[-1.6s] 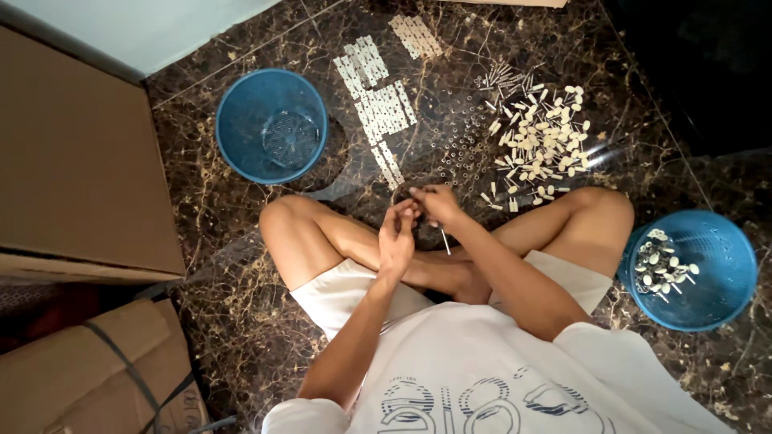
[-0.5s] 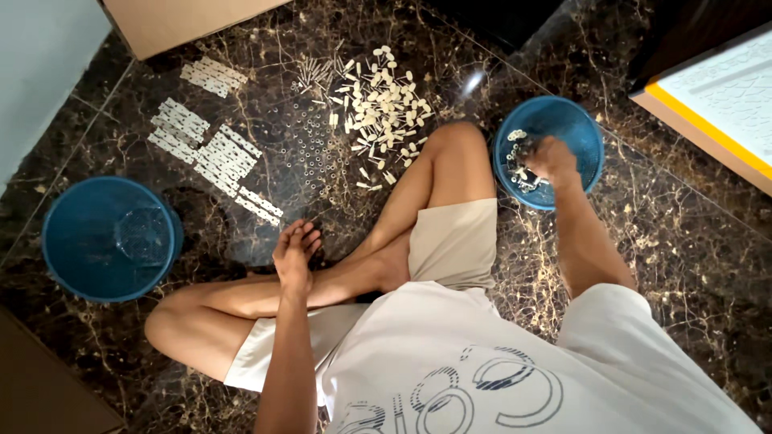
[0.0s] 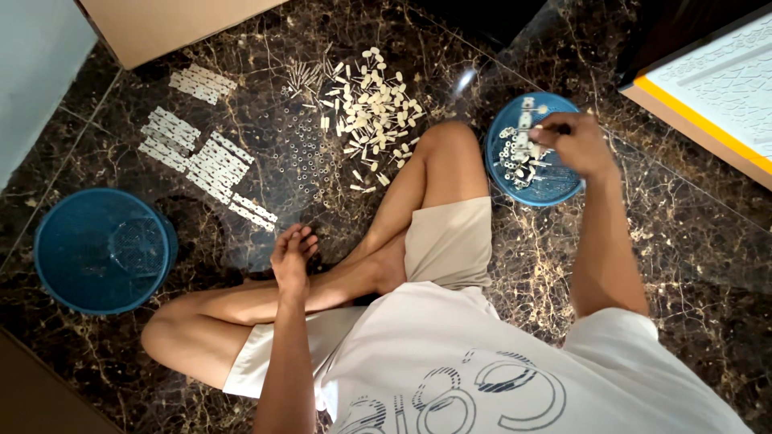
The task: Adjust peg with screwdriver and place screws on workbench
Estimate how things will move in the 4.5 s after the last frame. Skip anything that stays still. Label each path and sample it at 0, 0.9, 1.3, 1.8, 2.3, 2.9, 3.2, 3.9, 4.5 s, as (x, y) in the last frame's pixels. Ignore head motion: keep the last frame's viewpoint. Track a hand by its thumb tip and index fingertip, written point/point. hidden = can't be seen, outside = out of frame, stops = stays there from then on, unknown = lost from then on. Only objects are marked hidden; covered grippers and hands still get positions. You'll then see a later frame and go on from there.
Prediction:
black-handled screwdriver: (562, 128) (369, 237) (383, 222) (367, 223) (387, 282) (307, 233) (302, 238) (299, 266) (318, 257)
three-peg guitar tuner strip: (525, 123) (337, 241) (325, 249) (292, 247) (278, 249) (295, 262) (301, 257) (310, 248) (322, 252)
left hand: (297, 233)/(299, 224) (327, 230)/(324, 211) (316, 243)/(306, 217) (279, 240)/(278, 213) (261, 245)/(263, 227) (287, 251)/(273, 225) (299, 246)/(272, 224) (308, 244)/(286, 227) (308, 238)/(301, 218)
right hand: (531, 137)/(531, 132) (341, 256)/(339, 240) (343, 245)/(336, 208) (335, 183)/(333, 189) (344, 235)/(373, 255) (356, 144)/(357, 217) (350, 169)/(356, 236) (351, 248)/(345, 292) (345, 230)/(356, 275)

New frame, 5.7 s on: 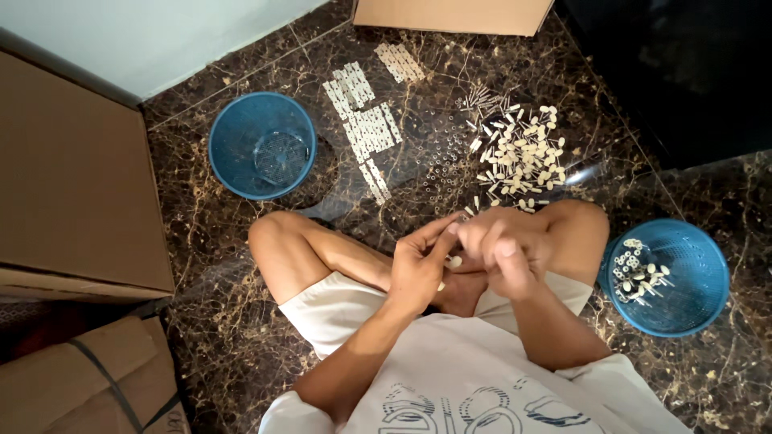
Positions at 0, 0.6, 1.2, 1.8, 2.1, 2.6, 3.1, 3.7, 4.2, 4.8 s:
black-handled screwdriver: (485, 245) (495, 205) (467, 206) (465, 210) stops
left hand: (451, 230)/(459, 215) (451, 226)/(453, 201) (447, 227)/(444, 200) (440, 224)/(444, 205) stops
right hand: (498, 241)/(484, 268) (524, 216)/(485, 198) (473, 212)/(481, 196) (475, 212)/(476, 205) (464, 217)/(470, 210) (469, 224)/(476, 218) (463, 218)/(474, 209) stops

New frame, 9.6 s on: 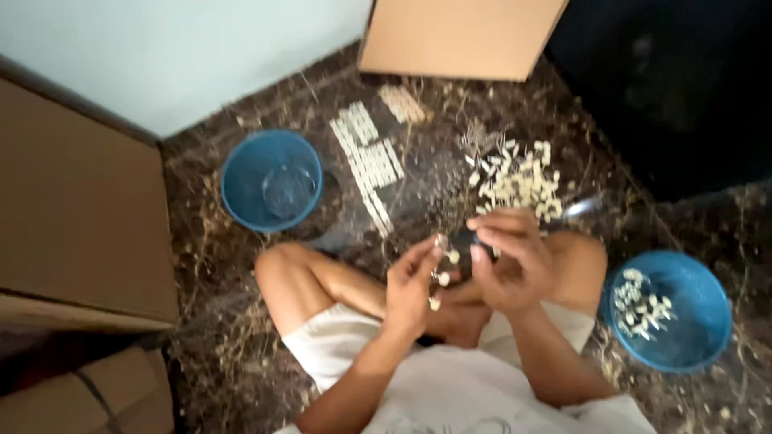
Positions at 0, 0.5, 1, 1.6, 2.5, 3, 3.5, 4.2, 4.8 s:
black-handled screwdriver: (466, 240) (472, 235) (469, 241) (471, 238) (464, 239) (467, 239) (462, 237) (501, 236) hidden
three-peg guitar tuner strip: (438, 272) (441, 269) (440, 271) (440, 270) (439, 268) (441, 267) (439, 266) (439, 269) (440, 289)
left hand: (439, 250)/(439, 238) (444, 247)/(445, 236) (444, 248)/(445, 236) (443, 249)/(445, 238) (440, 250)/(441, 234) (442, 250)/(443, 233) (440, 249)/(442, 232) (441, 254)/(446, 236) (450, 272)/(454, 258)
right hand: (469, 241)/(475, 231) (458, 239)/(482, 228) (468, 238)/(479, 229) (456, 242)/(477, 232) (460, 242)/(471, 232) (459, 244)/(480, 231) (460, 239)/(470, 233) (478, 234)/(464, 211) (463, 269)/(460, 268)

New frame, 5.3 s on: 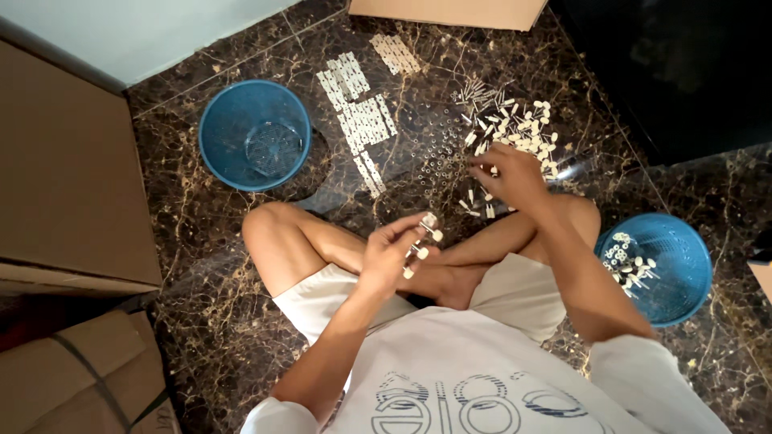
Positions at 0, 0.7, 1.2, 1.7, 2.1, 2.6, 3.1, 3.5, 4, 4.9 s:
black-handled screwdriver: hidden hidden (454, 258) (473, 233) hidden hidden hidden (487, 187) (467, 203) (446, 222)
three-peg guitar tuner strip: (417, 245) (407, 245) (441, 236) (428, 238) (421, 237) (411, 235) (409, 234) (416, 217) (433, 218) (428, 225)
left hand: (426, 229)/(430, 215) (409, 230)/(414, 213) (443, 219)/(446, 203) (429, 223)/(433, 205) (421, 222)/(425, 204) (409, 221)/(414, 203) (405, 220)/(409, 204) (411, 213)/(417, 193) (422, 221)/(430, 185) (415, 216)/(421, 204)
right hand: (471, 171)/(472, 166) (441, 165)/(444, 159) (439, 181)/(422, 209) (463, 164)/(468, 195) (497, 155)/(502, 170) (499, 126)/(498, 130) (502, 107)/(501, 110) (520, 121)/(516, 159) (519, 164)/(520, 214) (425, 225)/(446, 195)

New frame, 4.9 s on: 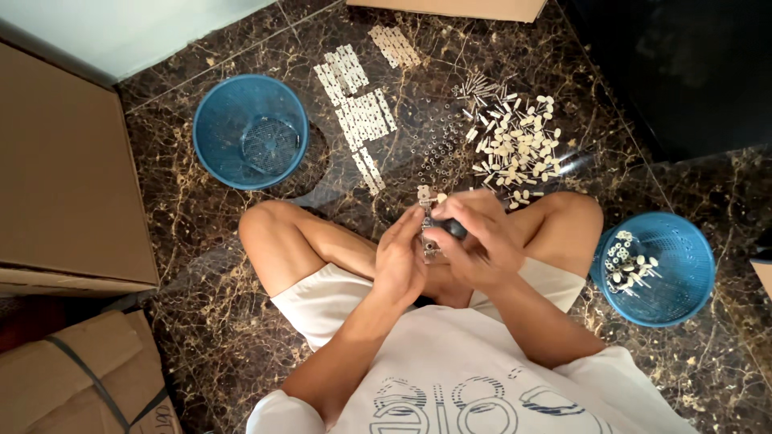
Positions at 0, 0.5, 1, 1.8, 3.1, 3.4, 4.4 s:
three-peg guitar tuner strip: (429, 224) (436, 233) (435, 249) (435, 244) (429, 233) stops
left hand: (416, 215)/(423, 203) (431, 215)/(441, 210) (437, 226)/(444, 232) (426, 226)/(438, 221) (423, 219)/(432, 209) (423, 217)/(431, 208) (429, 218)/(439, 210)
right hand: (427, 229)/(448, 200) (434, 226)/(451, 216) (436, 231)/(440, 221) (446, 231)/(446, 220) (445, 234)/(457, 223) stops

